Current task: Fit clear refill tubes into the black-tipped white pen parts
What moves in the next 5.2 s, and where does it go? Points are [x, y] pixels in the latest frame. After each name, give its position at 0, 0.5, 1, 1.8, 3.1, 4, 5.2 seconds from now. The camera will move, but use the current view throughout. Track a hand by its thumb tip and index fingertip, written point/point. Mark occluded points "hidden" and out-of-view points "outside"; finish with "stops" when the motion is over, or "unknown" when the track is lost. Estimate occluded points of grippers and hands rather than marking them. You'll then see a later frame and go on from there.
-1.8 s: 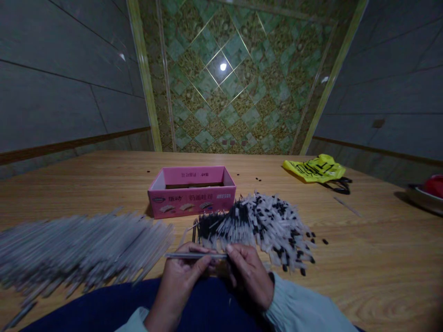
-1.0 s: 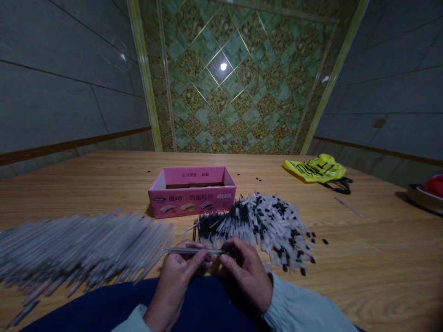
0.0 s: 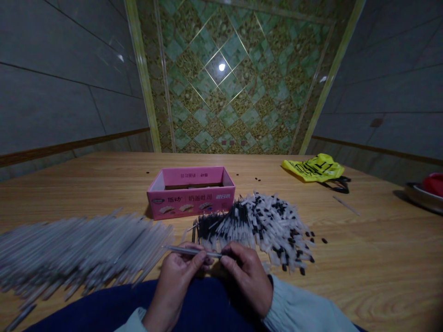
translucent pen with black refill: [195, 253] [194, 249] [192, 244] [211, 234] [212, 251] [215, 256] [221, 216]
left hand: [209, 252]/[205, 251] [204, 249]/[200, 245] [197, 243]/[201, 236] [204, 249]/[205, 241] [209, 256]/[213, 253] [204, 268]/[216, 254] [184, 240]/[184, 229]
right hand: [222, 256]/[223, 266] [227, 247]/[230, 264] [255, 223]/[257, 216] [243, 229]/[239, 225] [232, 244]/[229, 238] [231, 245]/[233, 251] [244, 214]/[243, 213]

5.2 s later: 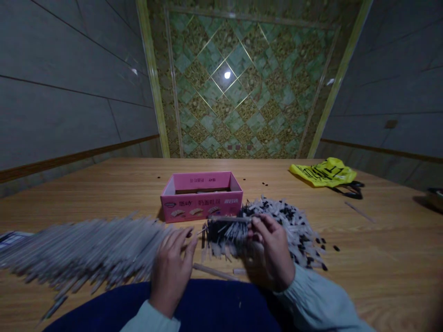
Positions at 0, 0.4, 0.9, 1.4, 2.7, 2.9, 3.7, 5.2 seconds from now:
translucent pen with black refill: [230, 219] [212, 188] hidden hidden hidden hidden hidden hidden
translucent pen barrel: hidden hidden hidden [196, 244] [197, 248] [197, 248] [199, 248] [187, 237]
left hand: [195, 241]/[196, 231] [180, 248]/[174, 248] [183, 240]/[183, 234] [200, 239]/[198, 234] [199, 242]/[198, 238] [200, 242]/[198, 238] [203, 242]/[202, 241] [183, 238]/[185, 235]
right hand: [252, 217]/[251, 216] [225, 181]/[223, 181] [233, 208]/[229, 205] [232, 255]/[232, 257] [268, 227]/[272, 227] [261, 231]/[262, 228] [234, 256]/[236, 256] [246, 249]/[244, 249]

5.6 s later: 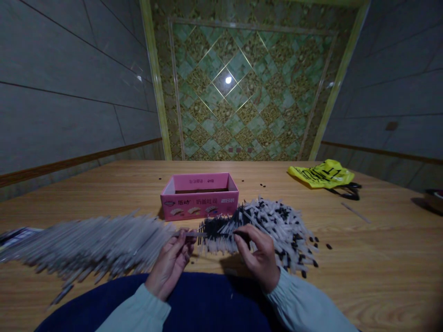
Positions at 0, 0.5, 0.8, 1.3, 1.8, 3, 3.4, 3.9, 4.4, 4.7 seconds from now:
translucent pen barrel: [187, 234] [182, 231] [183, 232] [183, 233] [184, 234] [186, 234] [196, 238] stops
left hand: [189, 235]/[189, 233] [179, 235]/[182, 230] [179, 235]/[181, 230] [180, 236]/[181, 231] [181, 236]/[182, 231] [183, 237]/[184, 231] [194, 238]/[195, 235] [197, 239]/[197, 235] [197, 238]/[198, 236] [198, 238]/[201, 237]
right hand: [237, 239]/[234, 238] [239, 231]/[235, 228] [244, 244]/[245, 242] [246, 255]/[243, 255] [264, 226]/[259, 223] [262, 229]/[258, 227] [235, 230]/[233, 230] [227, 240]/[222, 238] [225, 244]/[228, 241] [223, 246]/[227, 242]

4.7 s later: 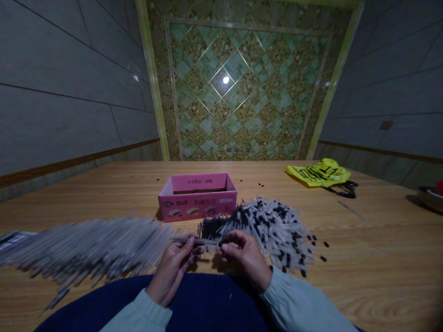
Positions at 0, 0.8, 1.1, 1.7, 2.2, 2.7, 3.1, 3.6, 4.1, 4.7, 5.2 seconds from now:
translucent pen barrel: [196, 241] [197, 245] [198, 246] [197, 243] [199, 244] [197, 241] [185, 239] [215, 239] [216, 242] [213, 248] [213, 250]
left hand: [197, 239]/[199, 238] [202, 245]/[204, 241] [203, 246]/[205, 242] [201, 244]/[203, 241] [201, 243]/[202, 241] [196, 240]/[197, 237] [186, 235]/[190, 225] [203, 247]/[208, 242] [206, 249]/[210, 246] [206, 253]/[211, 249] [204, 255]/[212, 247]
right hand: [221, 246]/[226, 242] [221, 244]/[226, 246] [226, 236]/[224, 253] [221, 245]/[224, 250] [223, 240]/[226, 256] [225, 245]/[232, 255] [233, 269]/[225, 268] [237, 227]/[237, 229] [230, 238]/[230, 231] [227, 246]/[226, 245] [225, 245]/[233, 256]

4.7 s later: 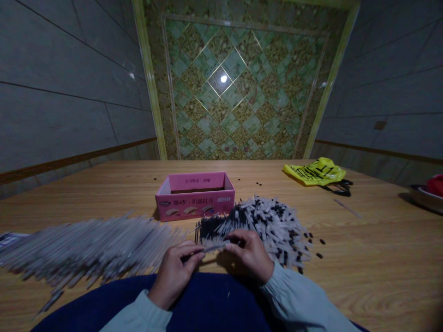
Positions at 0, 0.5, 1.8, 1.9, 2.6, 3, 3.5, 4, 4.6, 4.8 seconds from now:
left hand: [204, 253]/[209, 248] [202, 254]/[210, 246] [205, 251]/[209, 262] [206, 251]/[209, 262] [202, 258]/[208, 253] [202, 259]/[210, 252] [202, 254]/[209, 251] [203, 252]/[209, 252] [205, 251]/[207, 265] [205, 251]/[202, 270]
right hand: [225, 245]/[224, 244] [223, 244]/[231, 254] [224, 243]/[224, 241] [225, 243]/[223, 240] [225, 249]/[228, 256] [225, 249]/[233, 256] [228, 242]/[228, 240] [226, 245]/[223, 241] [224, 246]/[219, 245] [224, 247]/[218, 246]

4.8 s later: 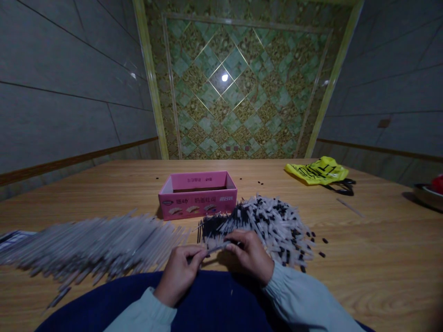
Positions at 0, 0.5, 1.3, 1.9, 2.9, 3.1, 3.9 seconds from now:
translucent pen barrel: [215, 248] [223, 206] hidden hidden hidden hidden hidden
left hand: [208, 250]/[206, 269] [178, 231]/[181, 219] [182, 246]/[175, 246] [176, 247]/[175, 253] [199, 238]/[200, 238] stops
right hand: [226, 246]/[221, 245] [238, 208]/[236, 209] [216, 185]/[216, 187] [236, 234]/[230, 232] [221, 255]/[222, 254] [220, 253]/[220, 253] [223, 254]/[227, 250]

